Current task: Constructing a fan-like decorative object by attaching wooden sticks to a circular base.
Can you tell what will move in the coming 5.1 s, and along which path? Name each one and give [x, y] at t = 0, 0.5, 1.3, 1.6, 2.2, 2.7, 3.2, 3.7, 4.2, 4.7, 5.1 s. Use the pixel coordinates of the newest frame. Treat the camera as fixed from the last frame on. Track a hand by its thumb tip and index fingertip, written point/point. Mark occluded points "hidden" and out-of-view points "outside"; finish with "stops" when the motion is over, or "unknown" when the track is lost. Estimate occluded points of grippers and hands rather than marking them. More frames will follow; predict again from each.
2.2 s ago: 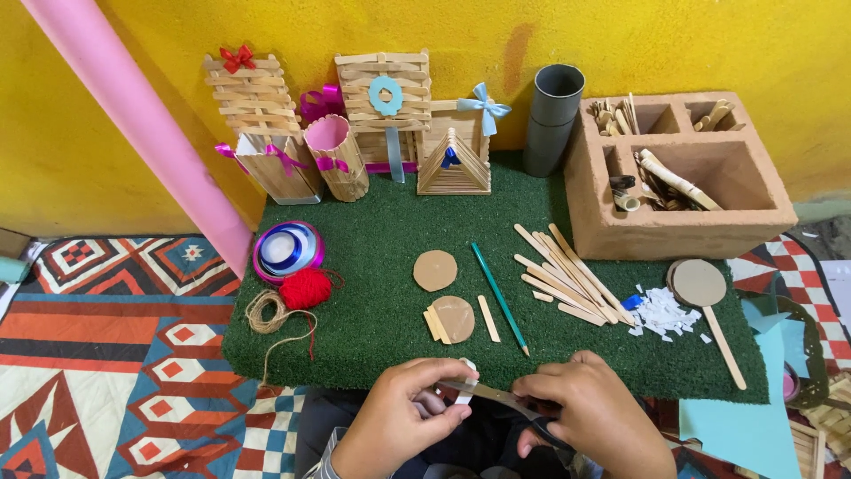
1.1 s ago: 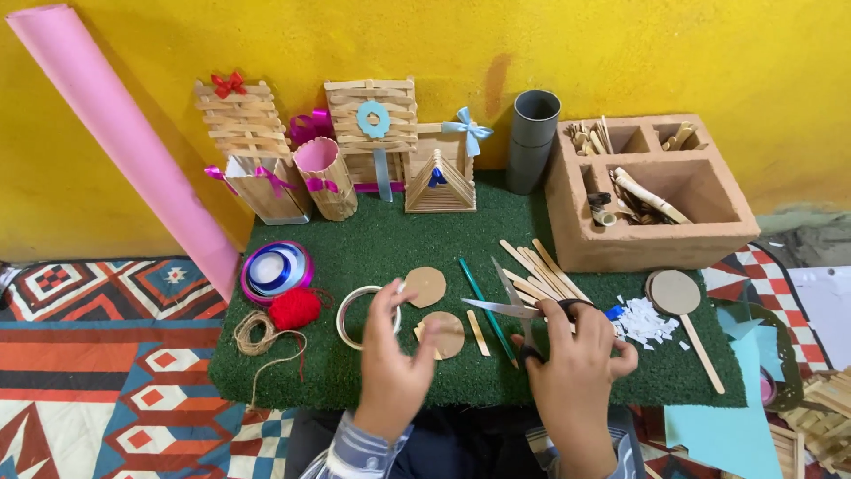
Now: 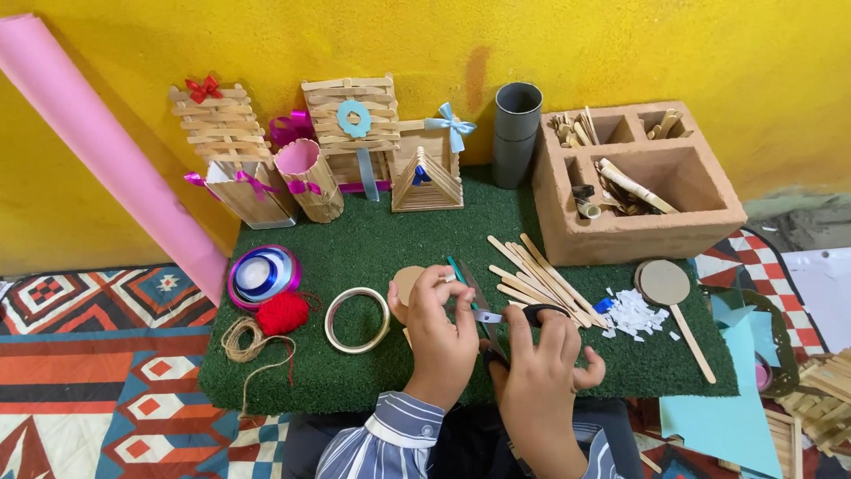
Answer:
black-handled scissors: [493, 323] [487, 319] [487, 320] [522, 307] [520, 309] [508, 324] [511, 325] [510, 316] stops
small piece of white tape: [489, 317] [436, 272] [431, 278] [363, 269] [406, 273] [375, 297] [356, 307] [444, 315] [460, 316] [423, 320] [379, 306]
left hand: [462, 293]/[453, 278] [465, 288]/[440, 271] [450, 295]/[438, 275] [380, 280]/[366, 269] [443, 300]/[403, 270] [394, 305]/[379, 290] [366, 315]/[360, 306] [459, 336]/[445, 314] [485, 358]/[461, 313] [423, 322]/[426, 316] [384, 314]/[381, 304]
right hand: [505, 365]/[509, 314] [498, 356]/[501, 313] [500, 359]/[497, 313] [527, 360]/[538, 306] [504, 339]/[533, 295] [524, 361]/[533, 327] [527, 363]/[533, 357] [462, 364]/[469, 344] [545, 324]/[534, 332] [627, 305]/[639, 298] [614, 316]/[623, 294]

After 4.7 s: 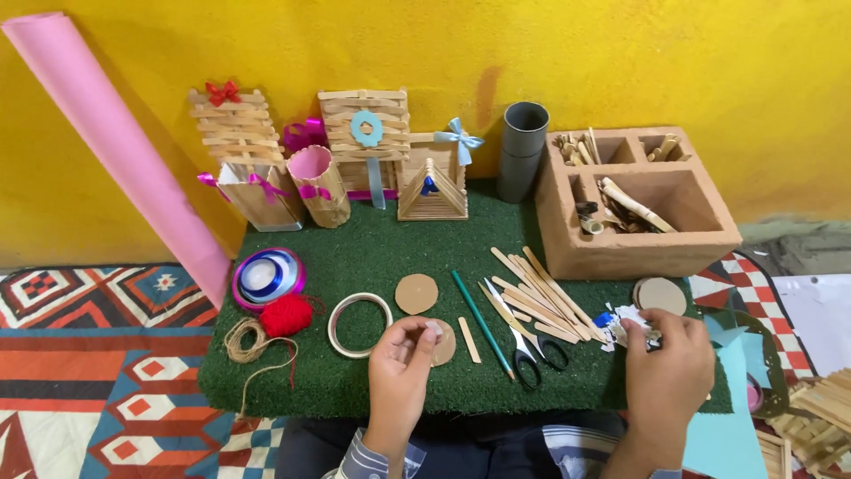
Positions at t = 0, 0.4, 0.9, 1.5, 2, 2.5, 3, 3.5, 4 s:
black-handled scissors: [516, 329] [516, 329] [513, 330] [510, 348] [445, 373] [448, 372] [443, 372] [445, 371] [448, 362]
small piece of white tape: [433, 329] [390, 314] [387, 317] [406, 321] [424, 327] [430, 332] [422, 329] [429, 330] [431, 315]
left hand: [433, 331]/[437, 325] [395, 322]/[392, 311] [393, 326]/[388, 311] [407, 327]/[394, 303] [418, 332]/[420, 324] [420, 338]/[418, 325] [424, 337]/[423, 338] [423, 327]/[426, 333] [427, 315]/[428, 319]
right hand: [632, 322]/[644, 316] [621, 333]/[630, 311] [531, 367]/[532, 344] [521, 397]/[510, 342] [424, 418]/[454, 393] [426, 415]/[447, 387] [418, 416]/[434, 383] [424, 414]/[440, 383] [423, 397]/[431, 365]

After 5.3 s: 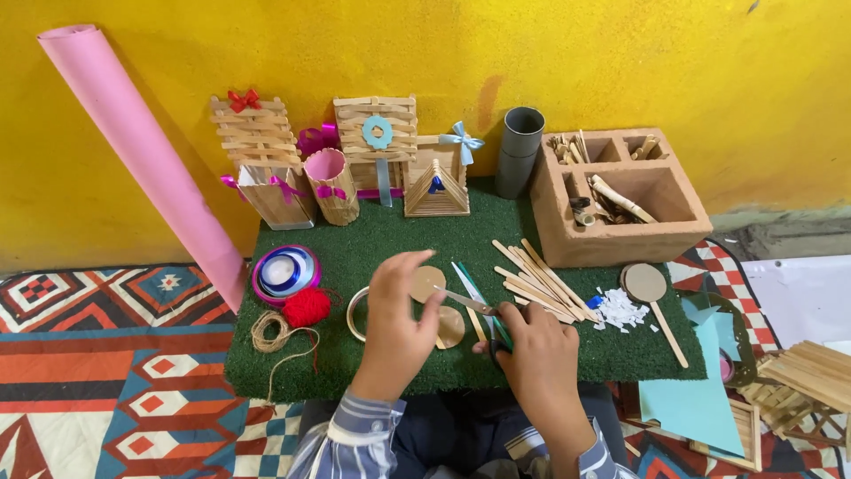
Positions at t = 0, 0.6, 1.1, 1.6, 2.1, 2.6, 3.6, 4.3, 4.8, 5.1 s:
black-handled scissors: [489, 314] [488, 316] [540, 314] [526, 306] [538, 314] stops
small piece of white tape: hidden hidden [405, 273] [426, 305] [383, 294] [397, 301] [427, 316] [453, 315] [469, 317] [464, 319]
narrow strip of white tape: hidden hidden hidden [536, 324] hidden hidden hidden hidden [448, 317] [448, 317]
left hand: [439, 290]/[430, 256] [458, 285]/[479, 264] [411, 291]/[405, 274] [425, 333]/[427, 307] [413, 331]/[391, 302] [439, 336]/[413, 309] [435, 334]/[428, 318] [442, 363]/[451, 317] [433, 329]/[422, 307] [457, 335]/[441, 305]
right hand: [501, 354]/[501, 313] [497, 350]/[502, 312] [534, 346]/[567, 332] [515, 323]/[516, 311] [466, 316]/[465, 325] [459, 316]/[458, 323] [459, 316]/[472, 296] [463, 318]/[455, 309] [477, 315]/[479, 322] [475, 318]/[478, 318]

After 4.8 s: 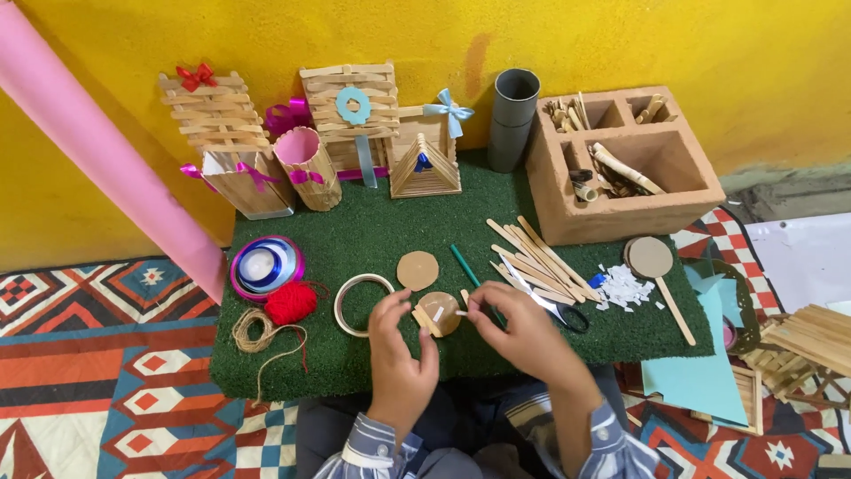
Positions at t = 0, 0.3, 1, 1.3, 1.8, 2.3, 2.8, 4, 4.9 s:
left hand: [422, 329]/[409, 305] [449, 330]/[431, 299] [448, 332]/[424, 297] [448, 331]/[427, 302] [452, 331]/[426, 302] [453, 334]/[427, 292] [439, 293]/[438, 290] [436, 299]/[442, 303] [437, 301]/[443, 301]
right hand: [469, 310]/[471, 317] [467, 311]/[470, 311] [445, 289]/[444, 302] [440, 288]/[447, 301] [440, 292]/[441, 292] [445, 289]/[444, 300] [458, 287]/[443, 287] [455, 299]/[452, 298] [457, 302]/[450, 299]

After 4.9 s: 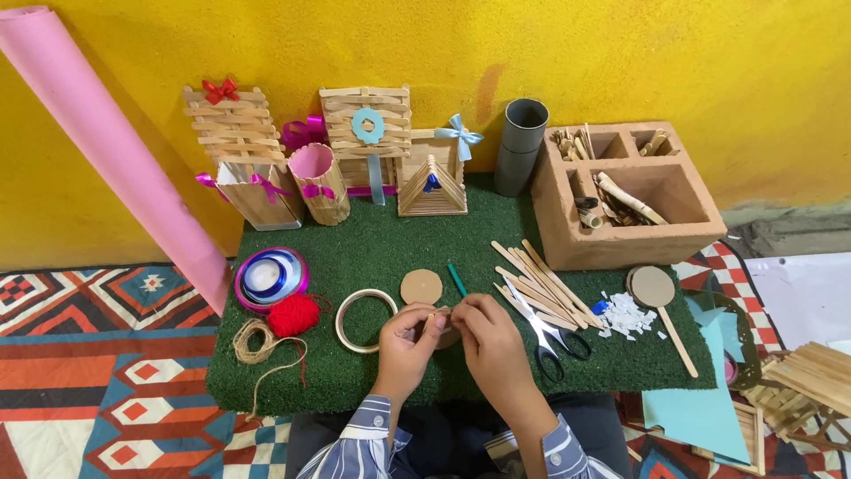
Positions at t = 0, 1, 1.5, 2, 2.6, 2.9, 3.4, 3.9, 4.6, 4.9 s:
left hand: [441, 317]/[447, 317] [442, 318]/[446, 317] [447, 322]/[452, 313] [442, 320]/[449, 315] [438, 318]/[446, 318] [449, 324]/[451, 319] [442, 320]/[453, 303] stops

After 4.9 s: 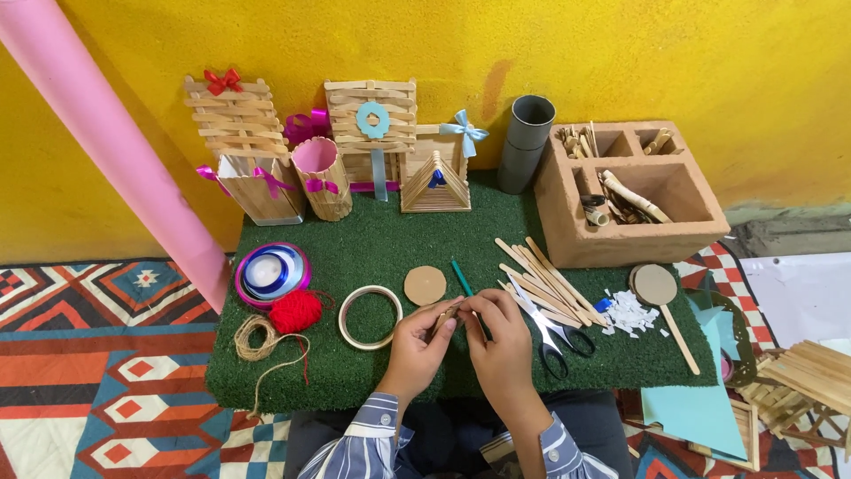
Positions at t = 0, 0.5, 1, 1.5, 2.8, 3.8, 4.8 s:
left hand: [453, 319]/[461, 298] [455, 322]/[463, 300] [452, 320]/[461, 297] [451, 320]/[460, 298] [450, 311]/[458, 308] [456, 320]/[464, 302] [455, 316]/[463, 318]

